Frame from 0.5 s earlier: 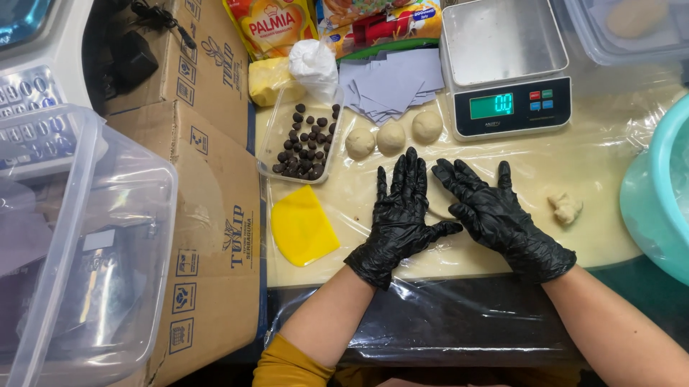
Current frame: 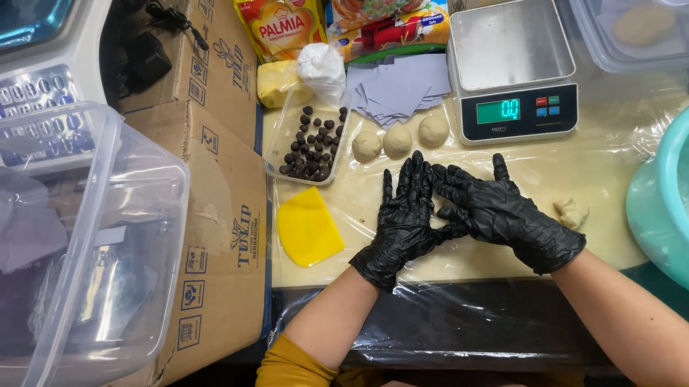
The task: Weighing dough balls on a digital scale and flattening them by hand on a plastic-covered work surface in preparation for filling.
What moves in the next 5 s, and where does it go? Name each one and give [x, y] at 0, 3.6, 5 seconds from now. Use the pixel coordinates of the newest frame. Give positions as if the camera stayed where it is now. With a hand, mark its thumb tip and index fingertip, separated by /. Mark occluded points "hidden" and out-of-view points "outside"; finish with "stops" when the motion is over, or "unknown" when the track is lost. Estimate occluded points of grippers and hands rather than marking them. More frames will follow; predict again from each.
left hand: [453, 236]/[429, 169] [433, 188]/[440, 156] [454, 185]/[445, 151]
right hand: [434, 216]/[428, 183] [512, 212]/[480, 194] [430, 233]/[430, 183]

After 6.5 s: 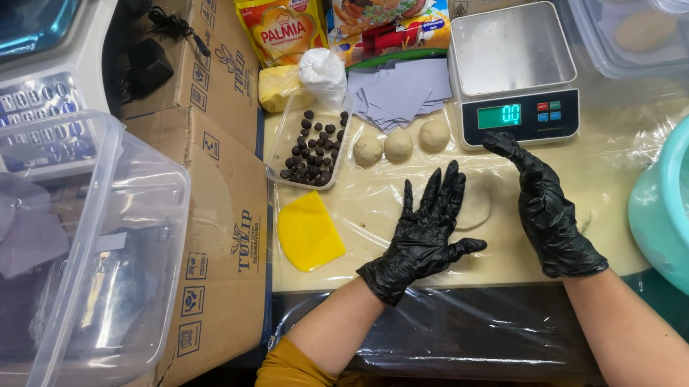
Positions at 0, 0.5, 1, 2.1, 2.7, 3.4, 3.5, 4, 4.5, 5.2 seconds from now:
left hand: [483, 247]/[463, 178] [459, 240]/[416, 177] [465, 246]/[419, 178] [464, 232]/[425, 167] [463, 228]/[425, 166] [455, 235]/[423, 169] [446, 232]/[426, 170] [445, 192]/[429, 152] [412, 176]/[427, 156] [428, 176]/[427, 158]
right hand: [500, 173]/[497, 142] [490, 183]/[479, 167] [482, 178]/[466, 168] [449, 185]/[439, 165] [495, 179]/[477, 155] [504, 188]/[486, 164] [506, 189]/[489, 162] [447, 233]/[444, 185] [439, 228]/[433, 181] [431, 254]/[421, 199]

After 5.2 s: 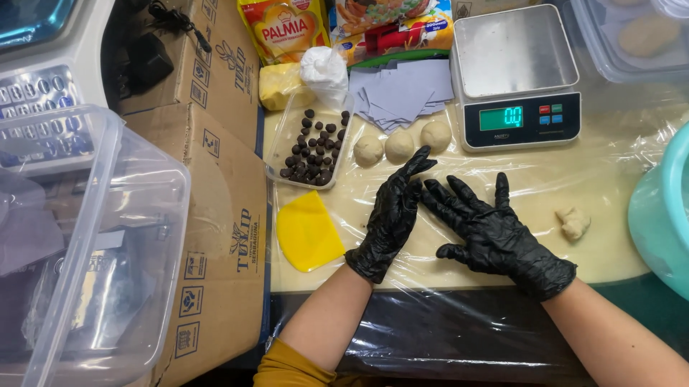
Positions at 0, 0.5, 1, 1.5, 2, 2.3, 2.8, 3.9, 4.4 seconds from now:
left hand: [433, 175]/[431, 157] [426, 177]/[436, 158] [444, 195]/[448, 167] [446, 198]/[450, 170] [438, 191]/[438, 159] [439, 191]/[437, 157] [436, 189]/[439, 155] [468, 222]/[463, 175] [474, 237]/[458, 178]
right hand: [433, 253]/[424, 198] [444, 225]/[433, 194] [544, 134]/[543, 104] [539, 140]/[545, 112] [443, 224]/[436, 180] [446, 225]/[437, 182] [437, 247]/[424, 205] [473, 227]/[459, 196] [503, 192]/[482, 163]

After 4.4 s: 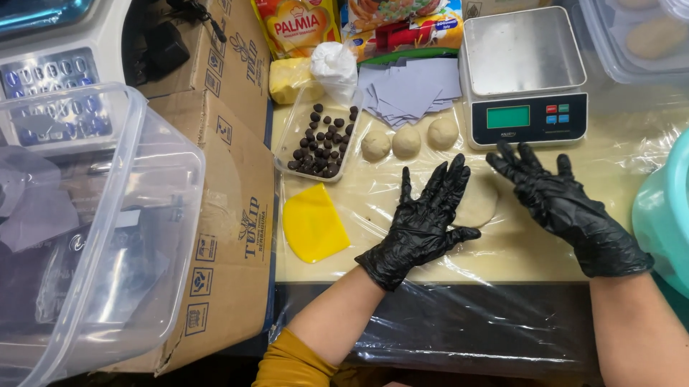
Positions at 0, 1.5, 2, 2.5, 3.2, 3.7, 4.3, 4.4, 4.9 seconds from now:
left hand: [478, 234]/[464, 174] [491, 260]/[498, 205] [483, 254]/[484, 194] [454, 190]/[429, 139] [451, 194]/[440, 149] [434, 190]/[441, 151] [415, 187]/[434, 154] stops
right hand: [508, 189]/[488, 161] [526, 187]/[504, 156] [519, 190]/[497, 159] [483, 206]/[472, 164] [446, 230]/[438, 188] [456, 249]/[438, 208] [464, 254]/[449, 200] [469, 241]/[450, 195] [470, 215]/[460, 173]

